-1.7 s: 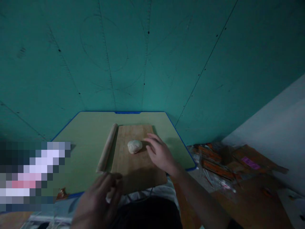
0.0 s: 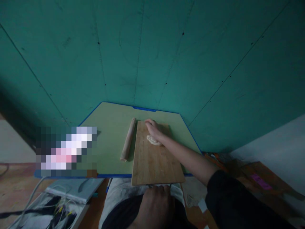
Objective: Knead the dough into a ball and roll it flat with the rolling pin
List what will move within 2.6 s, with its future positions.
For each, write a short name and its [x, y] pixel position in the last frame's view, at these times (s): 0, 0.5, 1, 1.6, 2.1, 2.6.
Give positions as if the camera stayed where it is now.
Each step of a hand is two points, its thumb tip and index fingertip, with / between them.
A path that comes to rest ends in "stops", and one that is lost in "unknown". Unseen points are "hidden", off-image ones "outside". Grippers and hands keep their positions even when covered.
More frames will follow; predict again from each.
pale dough ball: [154, 139] [154, 139] [166, 146] [159, 145] [158, 145] [158, 137]
left hand: [165, 198]/[167, 202] [162, 196]/[165, 197] [163, 196]/[166, 195] [164, 198]/[167, 197] [164, 196]/[166, 196] [163, 196]/[166, 195]
right hand: [148, 123]/[143, 123] [146, 140]/[146, 141] [156, 134]/[161, 140] [149, 130]/[152, 137] [152, 135]/[148, 137] [153, 131]/[153, 134]

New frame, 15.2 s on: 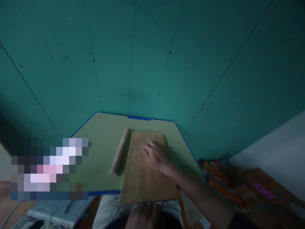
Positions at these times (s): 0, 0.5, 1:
right hand: [142, 149]/[142, 154] [139, 130]/[138, 132] [141, 143]/[139, 144]

